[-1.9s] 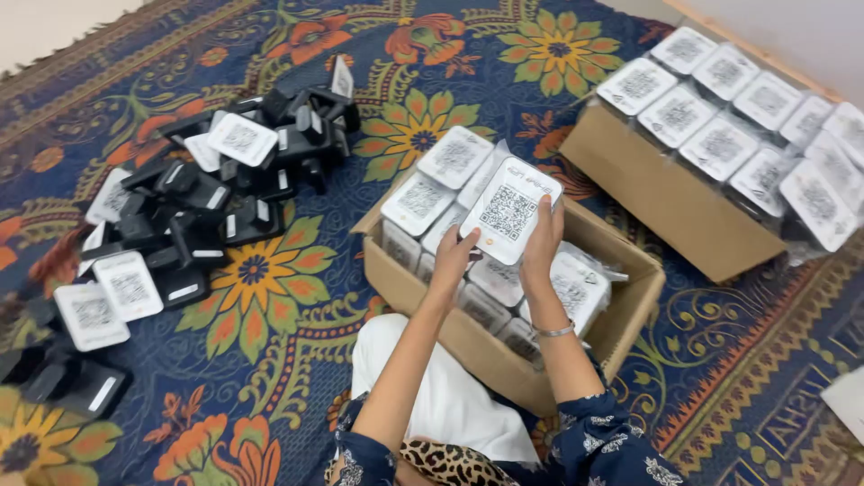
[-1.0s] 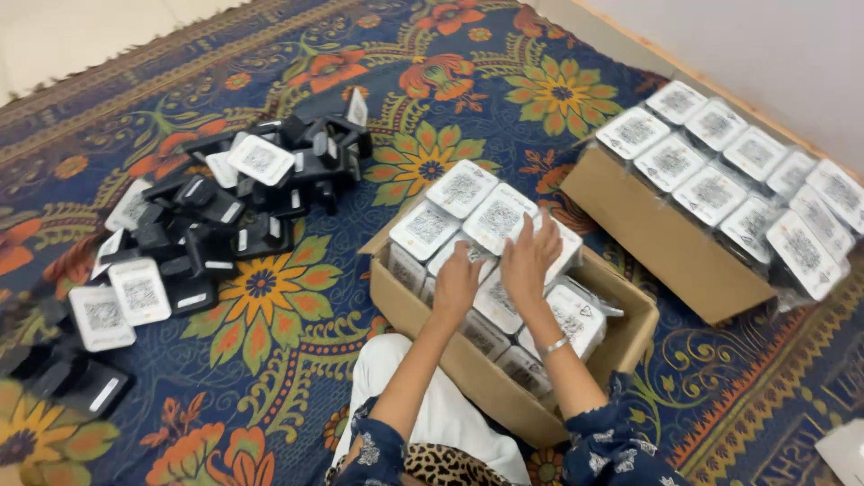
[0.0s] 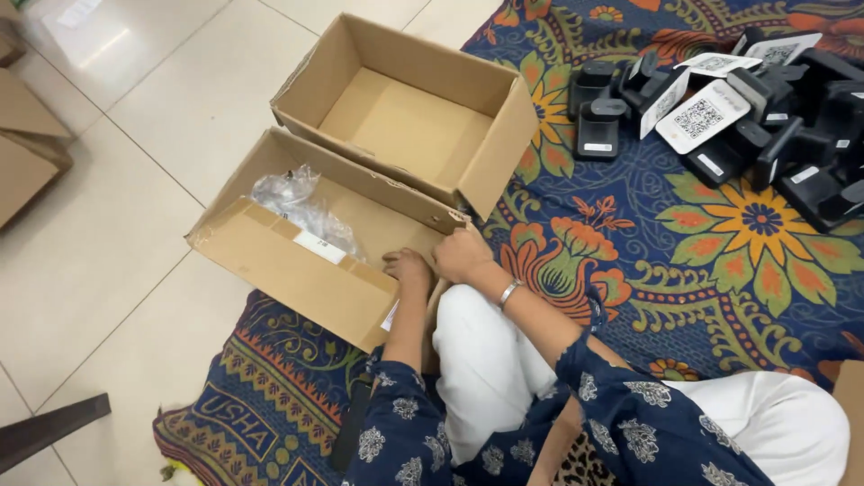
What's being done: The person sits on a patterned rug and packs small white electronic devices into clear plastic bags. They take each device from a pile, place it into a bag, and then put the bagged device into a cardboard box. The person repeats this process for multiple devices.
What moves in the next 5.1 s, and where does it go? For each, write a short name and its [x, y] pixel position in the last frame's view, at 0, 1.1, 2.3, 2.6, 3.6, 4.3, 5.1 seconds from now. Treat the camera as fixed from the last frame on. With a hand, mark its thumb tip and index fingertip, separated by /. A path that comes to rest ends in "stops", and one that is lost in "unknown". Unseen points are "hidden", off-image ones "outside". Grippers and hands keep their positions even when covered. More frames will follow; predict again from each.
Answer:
clear plastic bag: hidden [631, 250] [754, 322] [746, 345] [716, 340] [678, 268] [715, 249]
left hand: [408, 253]/[394, 250] [597, 216]/[604, 214] [674, 234]/[668, 230] [684, 228]/[674, 229] [726, 229]/[725, 222] [621, 190]/[599, 191] [712, 282]/[746, 272]
right hand: [442, 260]/[451, 262] [699, 262]/[664, 241] [774, 354]/[736, 311] [800, 364]/[712, 316] [745, 297]/[677, 275] [812, 305]/[747, 272] [782, 288]/[750, 285]

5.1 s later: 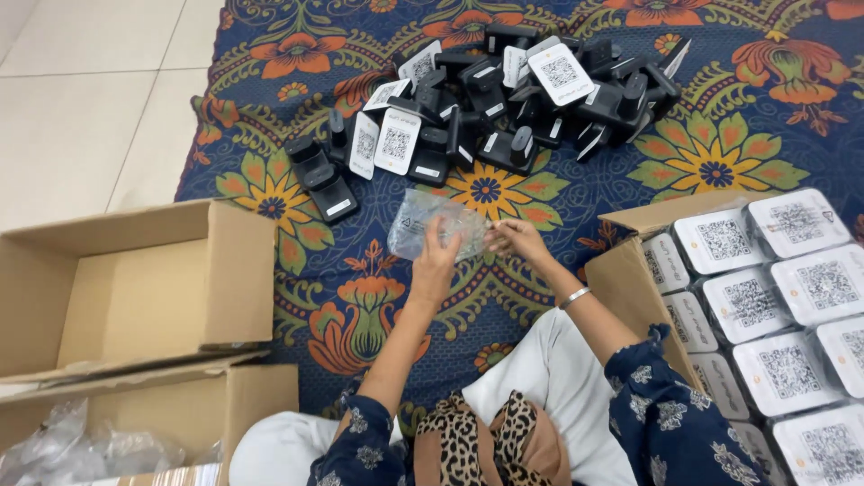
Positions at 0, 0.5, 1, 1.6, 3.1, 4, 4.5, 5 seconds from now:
clear plastic bag: [436, 227] [438, 215] [421, 231] [384, 291] [430, 331] [408, 317] [417, 315] [423, 300]
white QR-code device with black base: [509, 150] [496, 154] [479, 257] [470, 264] [467, 287] [415, 323] [416, 338] [423, 332]
left hand: [443, 256]/[453, 236] [441, 255]/[451, 234] [405, 259]/[405, 232] [356, 306]/[349, 269] [405, 300]/[428, 248] [443, 303]/[425, 265] [389, 284]/[399, 272] [378, 268]/[382, 258]
right hand: [499, 221]/[487, 229] [500, 167]/[519, 132] [487, 257]/[463, 231] [456, 293]/[484, 255] [499, 266]/[493, 265] [432, 287]/[433, 272] [463, 290]/[436, 294] [470, 269]/[468, 264]

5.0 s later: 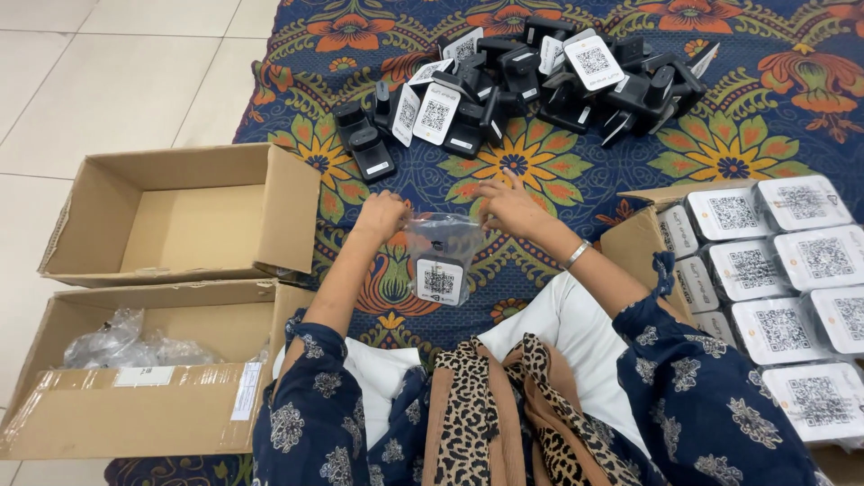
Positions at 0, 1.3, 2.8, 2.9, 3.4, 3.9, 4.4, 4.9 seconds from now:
clear plastic bag: [441, 252] [455, 253] outside outside outside outside hidden hidden
white QR-code device with black base: [439, 281] [454, 274] outside outside outside outside hidden hidden
left hand: [401, 228]/[405, 220] [443, 240]/[437, 225] outside outside outside [718, 224]/[727, 207] [306, 235]/[296, 224] [321, 323]/[313, 334]
right hand: [486, 232]/[486, 228] [456, 240]/[456, 233] outside outside outside [770, 267]/[809, 247] [386, 267]/[379, 244] [305, 317]/[312, 313]

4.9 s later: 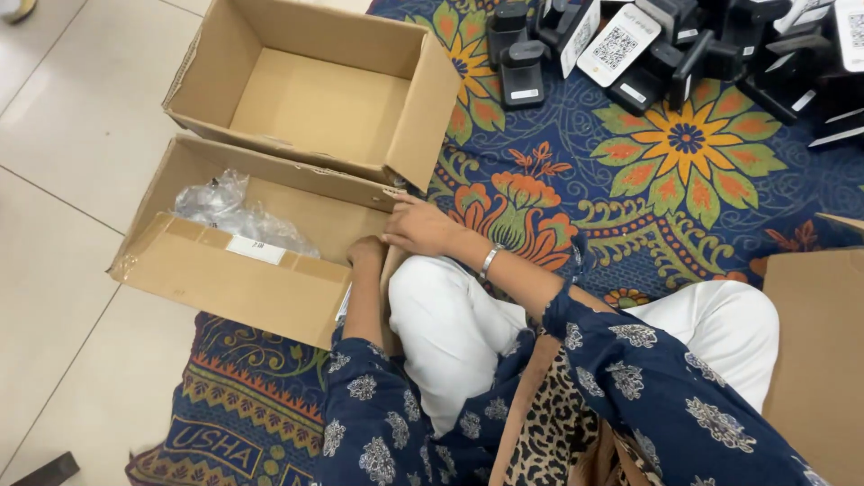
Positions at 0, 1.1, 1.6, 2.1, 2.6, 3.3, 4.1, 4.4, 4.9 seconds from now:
clear plastic bag: hidden [606, 198] [648, 222] [578, 195] [734, 178] [748, 231] [687, 255] [663, 221] [607, 189]
left hand: [386, 239]/[374, 247] [581, 145]/[583, 150] [653, 166]/[648, 165] [729, 230]/[753, 215] [754, 222]/[778, 184] [693, 137]/[671, 143] [656, 150]/[640, 149] [587, 133]/[569, 142] [651, 215]/[618, 170]
right hand: [385, 242]/[391, 239] [685, 209]/[652, 186] [667, 228]/[679, 221] [647, 236]/[638, 223] [673, 228]/[730, 177] [762, 270]/[721, 206] [638, 263]/[642, 216] [738, 272]/[730, 182] [600, 230]/[639, 163]

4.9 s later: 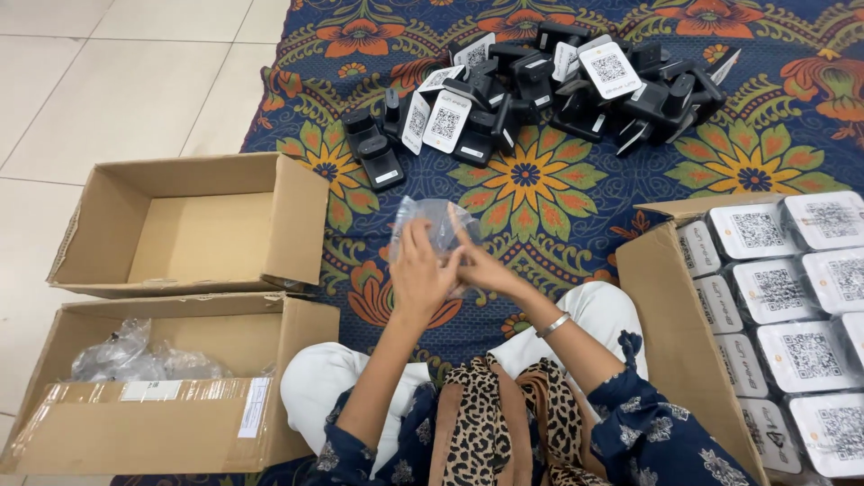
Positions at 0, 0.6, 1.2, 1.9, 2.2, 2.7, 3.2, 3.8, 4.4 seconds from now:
clear plastic bag: [432, 236] [372, 227] [363, 205] [358, 221] [357, 233] [382, 260] [419, 246] [453, 271] [415, 255]
white QR-code device with black base: [381, 163] [381, 163] [388, 150] [420, 230] [446, 299] [440, 291] [500, 258] [492, 247] [491, 256]
left hand: [463, 247]/[424, 221] [343, 227]/[340, 225] [353, 228]/[351, 221] [363, 243]/[369, 241] [364, 253]/[368, 230] [375, 252]/[371, 249] [403, 219]/[398, 217] [449, 202]/[446, 202] [470, 230]/[467, 222]
right hand: [447, 270]/[459, 208] [449, 211]/[444, 210] [379, 183]/[417, 155] [425, 268]/[452, 230] [453, 334]/[479, 291] [448, 325]/[471, 289] [525, 264]/[521, 259] [531, 243]/[523, 256] [515, 253]/[509, 263]

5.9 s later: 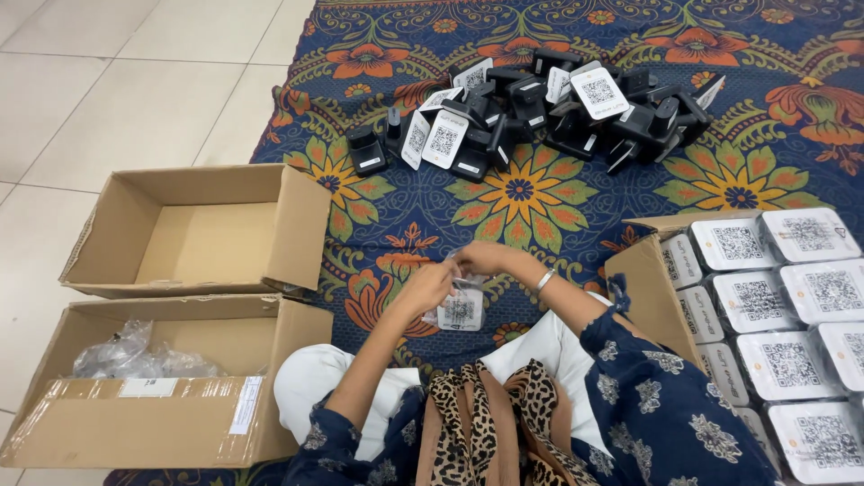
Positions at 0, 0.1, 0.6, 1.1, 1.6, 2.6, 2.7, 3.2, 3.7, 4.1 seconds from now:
clear plastic bag: [456, 293] [457, 287] [460, 273] [462, 272] [466, 285] [491, 271] [528, 254] [723, 243] [735, 245] [733, 246]
white QR-code device with black base: [459, 309] [458, 308] [459, 305] [463, 304] [466, 308] [494, 264] [530, 248] [730, 241] [743, 243] [740, 243]
left hand: [445, 272]/[454, 274] [440, 273]/[452, 262] [424, 254]/[421, 248] [422, 253]/[406, 223] [448, 258]/[453, 257] [472, 245]/[469, 250] [502, 226]/[500, 234] [702, 226]/[682, 209] [697, 229]/[699, 216] [699, 229]/[699, 222]
right hand: [463, 275]/[457, 271] [478, 266]/[466, 271] [502, 259]/[498, 253] [502, 238]/[512, 212] [481, 257]/[471, 260] [511, 263]/[519, 240] [535, 277]/[546, 232] [698, 270]/[722, 240] [682, 263]/[711, 236] [680, 258]/[715, 238]

